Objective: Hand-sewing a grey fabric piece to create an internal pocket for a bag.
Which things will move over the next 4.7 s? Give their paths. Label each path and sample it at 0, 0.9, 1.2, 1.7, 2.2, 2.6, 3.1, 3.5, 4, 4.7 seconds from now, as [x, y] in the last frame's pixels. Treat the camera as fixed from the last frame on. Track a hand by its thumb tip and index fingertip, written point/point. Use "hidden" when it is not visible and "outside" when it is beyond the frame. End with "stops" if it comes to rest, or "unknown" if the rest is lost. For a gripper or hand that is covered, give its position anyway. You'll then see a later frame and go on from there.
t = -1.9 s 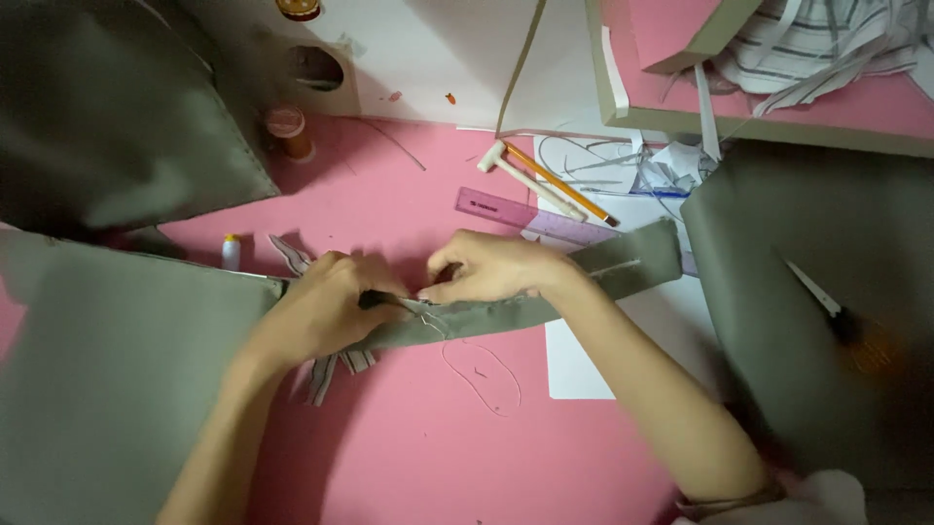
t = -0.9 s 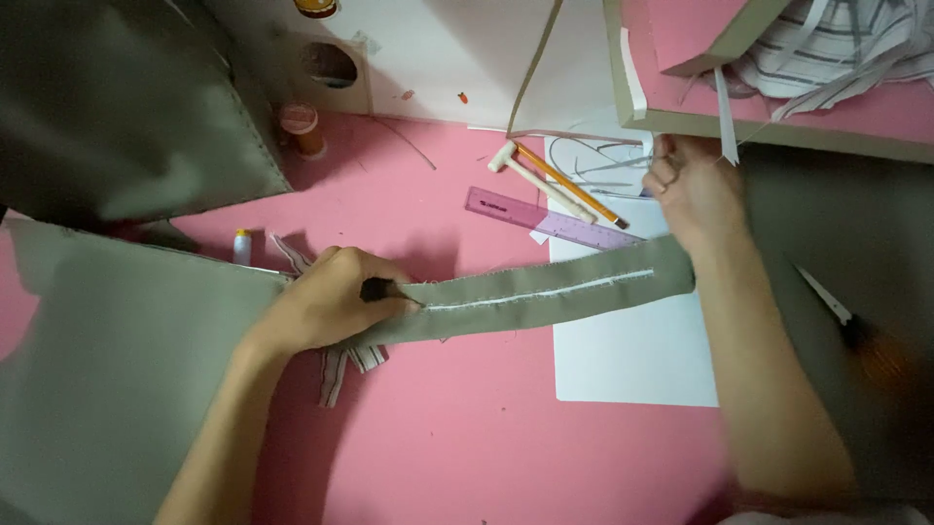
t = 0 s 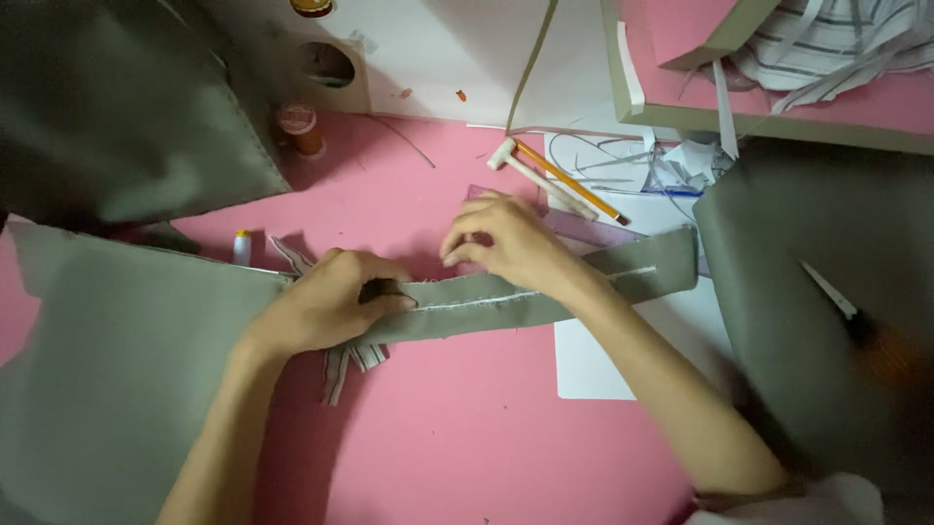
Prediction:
grey fabric piece with white-lined strip: [470, 305] [466, 311] [467, 312] [468, 313] [468, 316] [470, 317] [469, 308] [470, 315] [421, 314] [467, 292]
sewing needle with white thread: [444, 264] [431, 280] [434, 278] [433, 279] [434, 284] [433, 286] [433, 275] [433, 282] [419, 295] hidden
right hand: [446, 260]/[444, 258] [438, 281]/[432, 283] [437, 282]/[433, 286] [438, 280]/[432, 286] [440, 286]/[432, 292] [444, 288]/[433, 296] [443, 278]/[428, 280] [442, 280]/[428, 283] [423, 289]/[421, 302] [718, 338]/[714, 339]

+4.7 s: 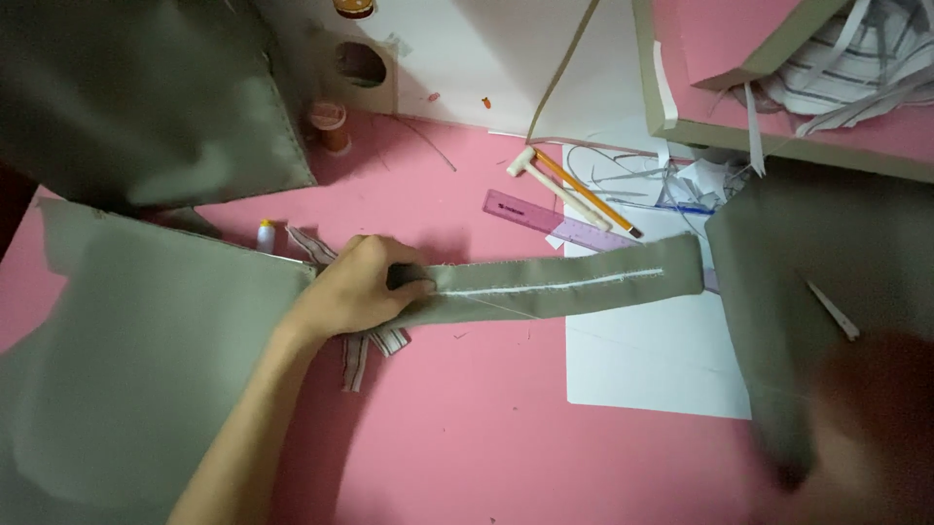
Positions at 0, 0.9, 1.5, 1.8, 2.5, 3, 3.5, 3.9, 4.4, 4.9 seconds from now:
grey fabric piece with white-lined strip: [485, 292] [463, 286] [466, 285] [465, 285] [449, 282] [507, 263] [501, 266] stops
sewing needle with white thread: hidden [443, 305] [441, 303] [441, 303] [438, 303] [434, 287] stops
left hand: [424, 291]/[426, 287] [412, 306]/[421, 288] [423, 297]/[427, 287] [416, 296]/[424, 284] [413, 304]/[414, 284] [413, 289]/[409, 283] [385, 288]/[386, 284] [399, 272]/[401, 270] [397, 291]/[391, 283] [389, 285]/[390, 286]
right hand: [748, 341]/[739, 343] [454, 317]/[454, 311] [455, 315]/[453, 310] [454, 315]/[451, 309] [448, 319]/[447, 317] [438, 296]/[441, 293] [437, 303]/[445, 309] [436, 299]/[453, 306] stops

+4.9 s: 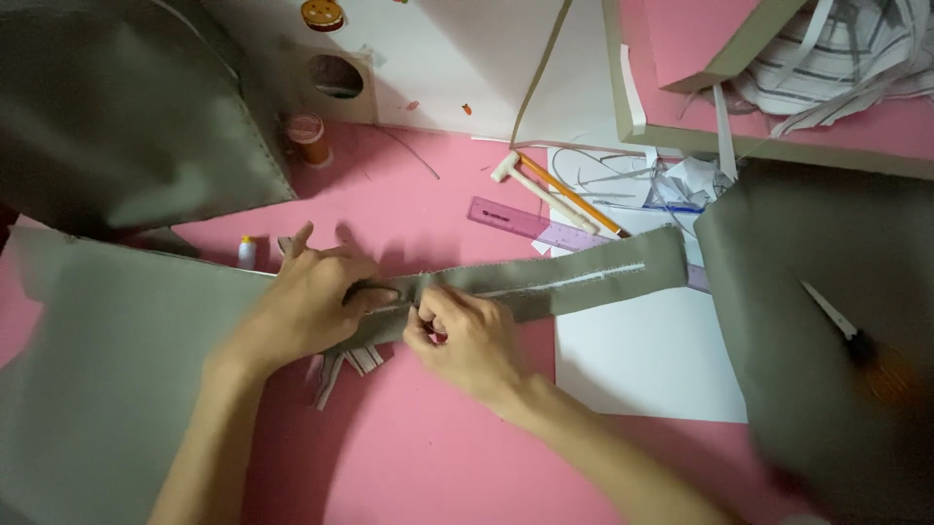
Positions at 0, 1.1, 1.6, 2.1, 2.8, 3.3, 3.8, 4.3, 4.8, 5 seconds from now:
grey fabric piece with white-lined strip: [482, 279] [481, 280] [482, 276] [419, 317] [418, 316] [419, 319] [442, 317] [459, 329] [452, 338] [457, 343]
sewing needle with white thread: [412, 306] [411, 308] [410, 302] [414, 310] [421, 311] [417, 311] [419, 315] [416, 300] [423, 283] [416, 304]
left hand: [372, 300]/[373, 302] [391, 320]/[386, 309] [383, 317]/[382, 311] [379, 317]/[379, 312] [371, 298]/[383, 292] [393, 313]/[385, 311] [395, 316]/[394, 312] [392, 320]/[397, 314] [394, 328]/[401, 326] [395, 326]/[398, 330]
right hand: [413, 309]/[436, 328] [412, 311]/[436, 328] [413, 303]/[426, 305] [413, 298]/[420, 287] [417, 296]/[423, 286] [416, 297]/[422, 287] [437, 266]/[430, 282] [422, 302]/[415, 299] [421, 283]/[415, 284] [419, 298]/[418, 297]

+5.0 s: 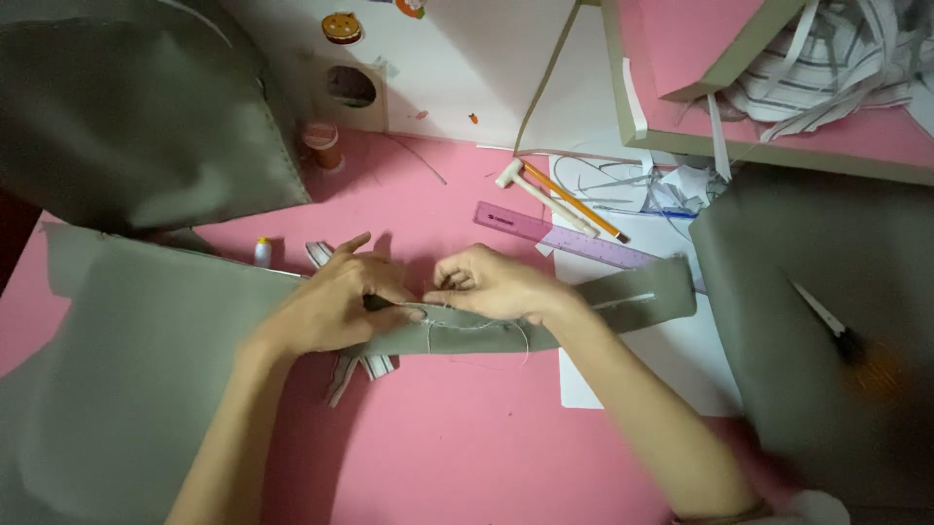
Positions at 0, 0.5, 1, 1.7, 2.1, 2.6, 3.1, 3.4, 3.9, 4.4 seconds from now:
sewing needle with white thread: [428, 300] [552, 191] [629, 178] [429, 290] [432, 293] [429, 298] [430, 294] [432, 294] [431, 298] [431, 289]
left hand: [411, 318]/[414, 322] [407, 315]/[406, 316] [411, 320]/[408, 322] [395, 319]/[393, 319] [395, 319]/[405, 312] [400, 316]/[397, 318] [400, 314]/[399, 314] [402, 312]/[388, 320] [404, 313]/[402, 314] [399, 312]/[406, 312]
right hand: [430, 294]/[429, 294] [582, 160]/[575, 165] [625, 146]/[627, 166] [436, 293]/[425, 289] [444, 294]/[431, 294] [446, 294]/[425, 301] [446, 294]/[428, 302] [447, 294]/[426, 300] [447, 297]/[427, 304] [444, 287]/[427, 295]

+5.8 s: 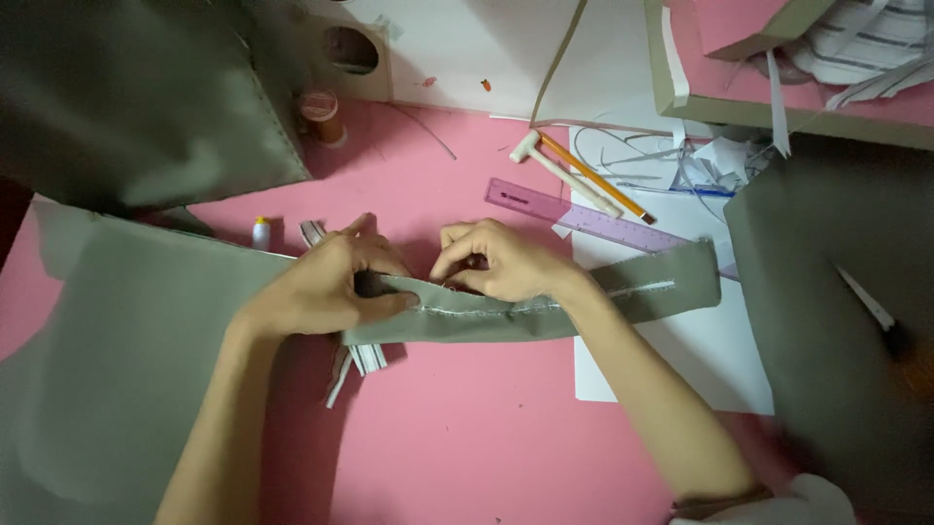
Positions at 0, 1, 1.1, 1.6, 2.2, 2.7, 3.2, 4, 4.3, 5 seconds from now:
grey fabric piece with white-lined strip: [470, 318] [474, 321] [474, 321] [473, 317] [474, 320] [475, 325] [414, 315] [493, 306] [534, 292] [621, 287]
sewing needle with white thread: [436, 281] [437, 280] [437, 280] [437, 281] [437, 279] [433, 283] [420, 304] hidden hidden hidden
left hand: [408, 308]/[400, 307] [417, 303]/[423, 296] [416, 303]/[422, 296] [413, 304]/[419, 298] [413, 299]/[417, 297] [414, 304]/[416, 302] [411, 295]/[398, 293] [418, 305]/[423, 307] [440, 286]/[449, 278] [549, 283]/[539, 279]
right hand: [451, 284]/[433, 293] [456, 282]/[440, 296] [458, 284]/[443, 296] [459, 285]/[440, 293] [452, 285]/[439, 294] [451, 284]/[432, 285] [423, 297]/[433, 301] [613, 290]/[612, 255] [756, 279]/[762, 273] [809, 255]/[842, 247]

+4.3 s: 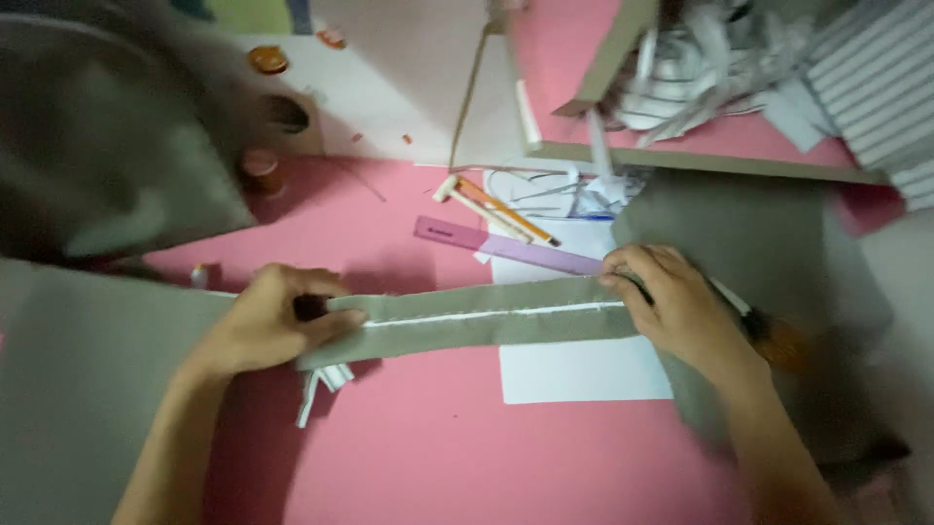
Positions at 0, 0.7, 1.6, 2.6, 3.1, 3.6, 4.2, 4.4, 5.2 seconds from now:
grey fabric piece with white-lined strip: [435, 319] [513, 305] [504, 317] [445, 331] [484, 313] [485, 311] [467, 303] [467, 304] [480, 295]
sewing needle with white thread: hidden hidden hidden [458, 315] [599, 306] [608, 304] [458, 322] [460, 321] [452, 318]
left hand: [348, 327]/[357, 319] [453, 311]/[444, 309] [435, 318]/[418, 323] [433, 321]/[423, 316] [430, 318]/[424, 312] [429, 312]/[428, 309] [425, 315]/[417, 320] [426, 316]/[423, 316] [433, 321]/[431, 316]
right hand: [605, 282]/[608, 277] [647, 259]/[667, 250] [699, 271]/[716, 278] [462, 304]/[465, 312] [627, 277]/[627, 275] [678, 284]/[680, 288] [466, 326]/[465, 326] stops

